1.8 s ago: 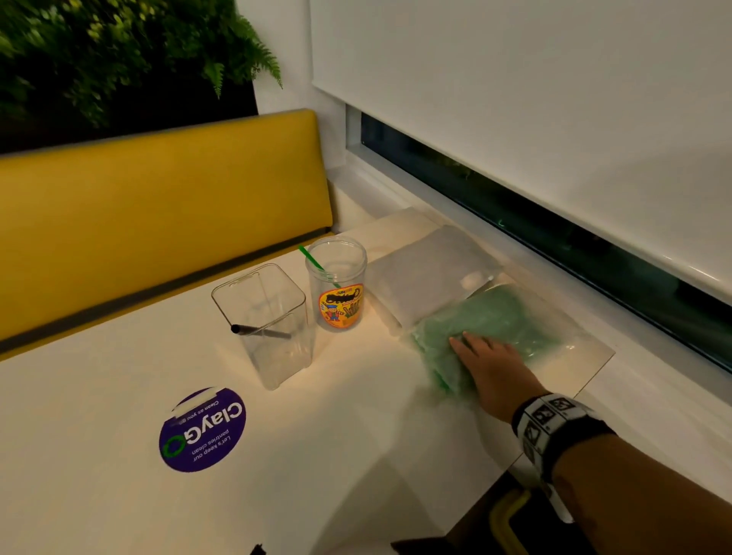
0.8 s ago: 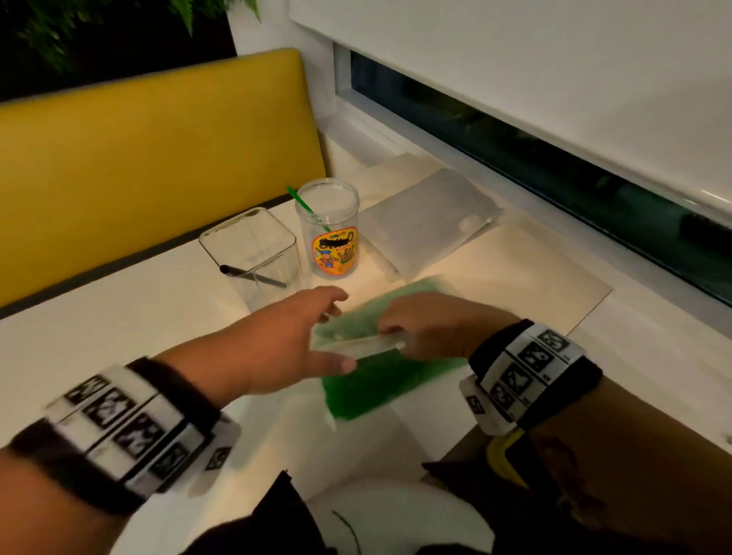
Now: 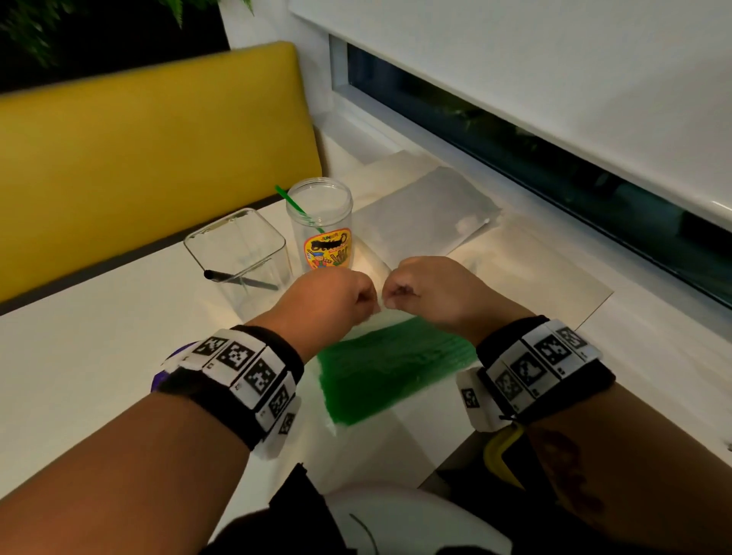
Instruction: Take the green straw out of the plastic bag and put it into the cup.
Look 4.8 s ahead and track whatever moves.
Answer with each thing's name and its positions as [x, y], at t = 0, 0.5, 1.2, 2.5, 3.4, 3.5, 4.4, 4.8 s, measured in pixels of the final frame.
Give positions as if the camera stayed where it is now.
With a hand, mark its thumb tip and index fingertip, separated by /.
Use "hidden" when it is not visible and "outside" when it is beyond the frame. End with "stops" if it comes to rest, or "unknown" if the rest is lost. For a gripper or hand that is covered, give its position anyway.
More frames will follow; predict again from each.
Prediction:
clear plastic bag: [389, 360] [376, 358] [381, 350] [390, 340] [389, 340] [393, 341] [396, 337] [384, 334]
left hand: [375, 303]/[371, 305] [313, 342]/[307, 340] [330, 296]/[338, 304] [360, 347]/[365, 294] [346, 317]/[355, 283] [367, 339]/[362, 277] [330, 339]/[349, 298] [338, 347]/[339, 314]
right hand: [385, 301]/[384, 302] [386, 310]/[380, 296] [404, 389]/[410, 386] [419, 381]/[401, 279] [394, 418]/[371, 310] [400, 423]/[376, 315] [366, 336]/[372, 340] [349, 351]/[346, 329]

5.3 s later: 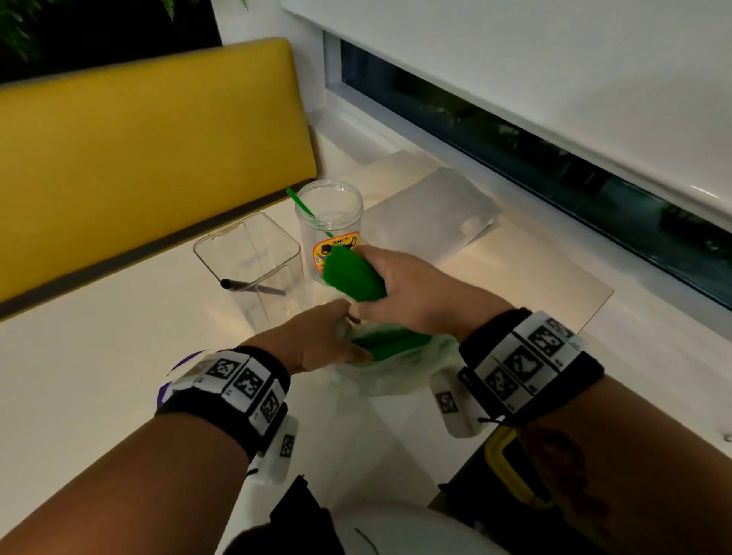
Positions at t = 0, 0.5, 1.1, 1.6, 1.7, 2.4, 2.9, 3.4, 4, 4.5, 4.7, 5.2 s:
clear plastic bag: [389, 362] [406, 322] [410, 326] [418, 327] [414, 330] [403, 346] [413, 319] [409, 317] [412, 323] [411, 338] [418, 331] [426, 338]
bunch of green straws: [359, 280] [363, 63] [317, 206] [317, 206] [317, 206] [317, 206] [317, 206] [317, 206] hidden hidden hidden hidden
bunch of green straws: hidden hidden hidden [364, 362] [365, 363] [371, 323] [468, 51] [343, 95] [320, 194] hidden hidden hidden
bunch of green straws: hidden hidden hidden hidden hidden hidden hidden hidden hidden hidden [367, 353] [382, 332]
left hand: [370, 362]/[359, 329] [371, 359]/[350, 312] [372, 360]/[355, 309] [380, 384]/[364, 312] [365, 393]/[360, 319] [353, 363]/[351, 304] [362, 362]/[355, 298] [363, 362]/[357, 299] [364, 362]/[361, 302] [361, 370]/[365, 307] [357, 385]/[364, 305] [353, 363]/[358, 299]
right hand: [347, 310]/[337, 269] [337, 33]/[355, 22] [338, 202]/[363, 127] [378, 363]/[374, 350] [383, 374]/[370, 346] [385, 337]/[369, 309] [434, 38]/[455, 24] [315, 90]/[332, 80] [306, 169]/[302, 124] [371, 336]/[378, 336] [373, 365]/[361, 329] [396, 341]/[389, 331]

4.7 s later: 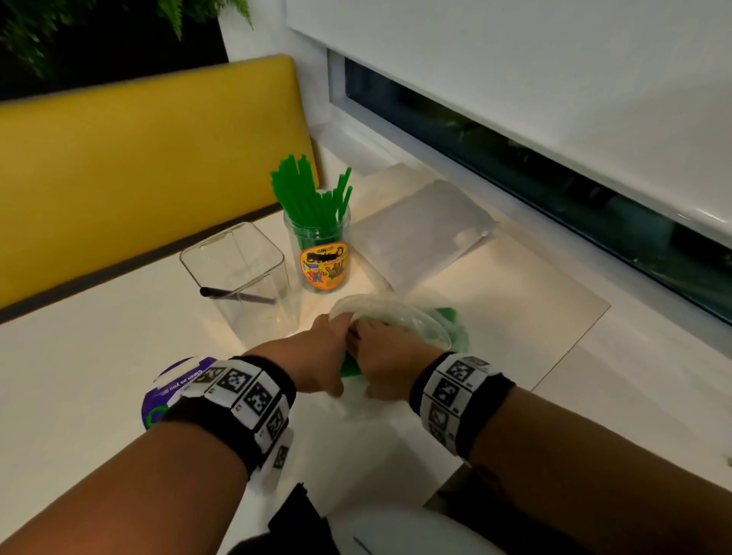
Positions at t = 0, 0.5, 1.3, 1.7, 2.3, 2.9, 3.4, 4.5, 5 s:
clear plastic bag: [395, 343] [401, 351] [409, 327] [409, 327] [409, 327] [409, 327] [409, 327] [399, 364] [393, 362]
bunch of green straws: [352, 364] [365, 343] [417, 42] [321, 107] [361, 99] hidden hidden hidden hidden
bunch of green straws: hidden hidden hidden hidden hidden hidden hidden [354, 367] [374, 300]
left hand: [339, 397]/[351, 316] [336, 374]/[345, 310] [370, 284]/[362, 251] [364, 270]/[328, 221] [342, 256]/[291, 224] [363, 234]/[316, 206] [363, 242]/[290, 237] [348, 342]/[321, 311] [333, 328]/[329, 309]
right hand: [357, 376]/[348, 340] [379, 353]/[373, 342] [397, 27]/[411, 11] [291, 95]/[302, 89] [340, 61]/[357, 64] [317, 166]/[356, 124] [319, 124]/[307, 118] [373, 366]/[368, 361] [357, 317]/[350, 294]

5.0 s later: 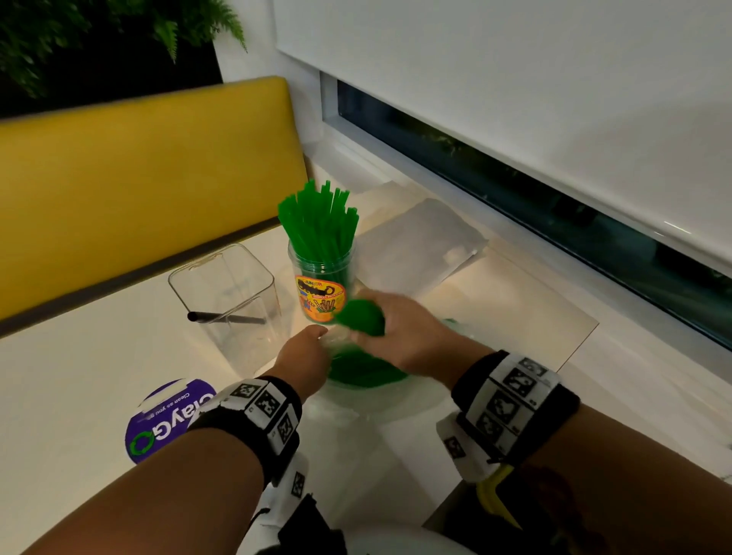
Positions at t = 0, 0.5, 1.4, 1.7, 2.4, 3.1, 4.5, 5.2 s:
clear plastic bag: [383, 383] [400, 373] [400, 373] [400, 373] [390, 380] [394, 369] [405, 374] [405, 374]
bunch of green straws: [364, 320] [431, 116] [332, 206] hidden hidden hidden hidden hidden
bunch of green straws: hidden hidden hidden hidden hidden [365, 368] [329, 123] hidden
left hand: [323, 349]/[319, 329] [369, 263]/[283, 231] [358, 256]/[311, 233] [357, 259]/[311, 234] [382, 369]/[347, 303] [344, 360]/[338, 335] [365, 250]/[309, 218] [359, 256]/[311, 229]
right hand: [346, 340]/[339, 316] [406, 88]/[418, 79] [300, 110]/[331, 40] [295, 193]/[287, 183] [383, 365]/[389, 371] [373, 376]/[369, 369] [310, 98]/[312, 91] [305, 169]/[303, 157]

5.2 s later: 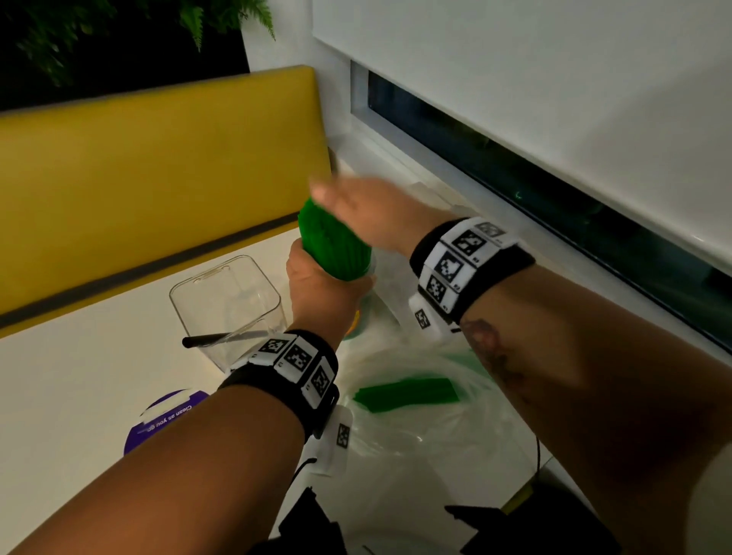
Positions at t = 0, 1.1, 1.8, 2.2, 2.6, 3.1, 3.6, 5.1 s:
clear plastic bag: [417, 412] [415, 389] [422, 396] [407, 395] [410, 410] stops
bunch of green straws: [408, 394] [406, 378] [404, 395] [428, 328] [461, 113] [376, 144] [394, 142] [374, 179]
left hand: [377, 276]/[326, 242] [377, 365]/[366, 373] [360, 395]/[361, 341] [339, 379]/[340, 343] [390, 297]/[285, 254] [375, 275]/[313, 231] [369, 277]/[315, 233] [389, 259]/[301, 202]
right hand: [322, 180]/[321, 165] [402, 410]/[389, 362] [400, 401]/[394, 390] [392, 326]/[391, 317] [428, 78]/[437, 82] [350, 110]/[354, 116] [365, 119]/[365, 141] [338, 183]/[349, 157]

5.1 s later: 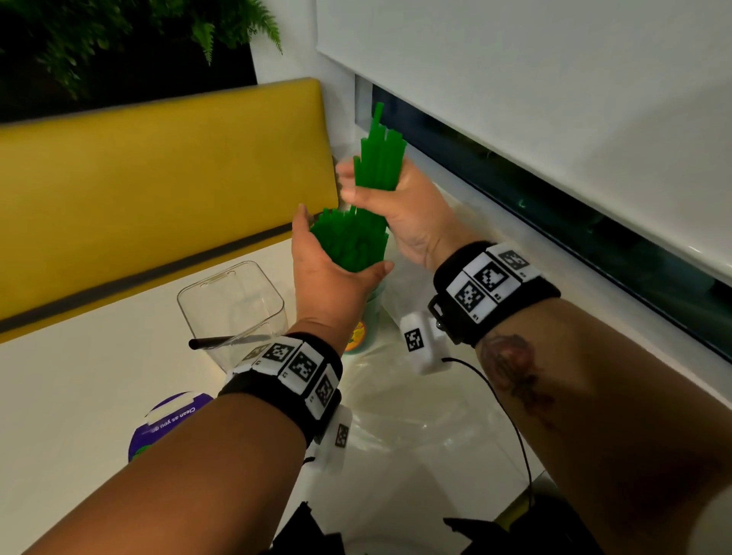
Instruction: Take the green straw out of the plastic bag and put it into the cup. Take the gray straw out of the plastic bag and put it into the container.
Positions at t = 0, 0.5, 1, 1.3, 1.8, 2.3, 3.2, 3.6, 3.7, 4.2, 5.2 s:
clear plastic bag: [414, 412] [414, 412] [414, 412] [414, 412] [414, 412] [414, 412] [414, 412] [414, 412] [414, 412] [414, 412] [393, 394]
bunch of green straws: [375, 189] [374, 209] [375, 223] [379, 226] [376, 237] hidden hidden hidden hidden hidden hidden
pair of green straws: hidden hidden hidden hidden [406, 326] [418, 279] [448, 161] [399, 219] [400, 220] hidden hidden
left hand: [389, 265]/[305, 210] [385, 269]/[307, 222] [386, 267]/[313, 222] [388, 270]/[317, 223] [373, 274]/[331, 238] [363, 281]/[323, 248] [379, 296]/[324, 238] [384, 293]/[328, 237] [386, 292]/[332, 237] [386, 293]/[341, 239] [478, 401]/[443, 418]
right hand: [340, 192]/[351, 167] [346, 194]/[348, 198] [352, 195]/[353, 194] [362, 201]/[359, 210] [426, 230]/[425, 248] [377, 311]/[372, 316] [392, 213]/[391, 208] [377, 245]/[385, 237] [390, 212]/[423, 182] [375, 184]/[382, 131] [463, 413]/[483, 373]

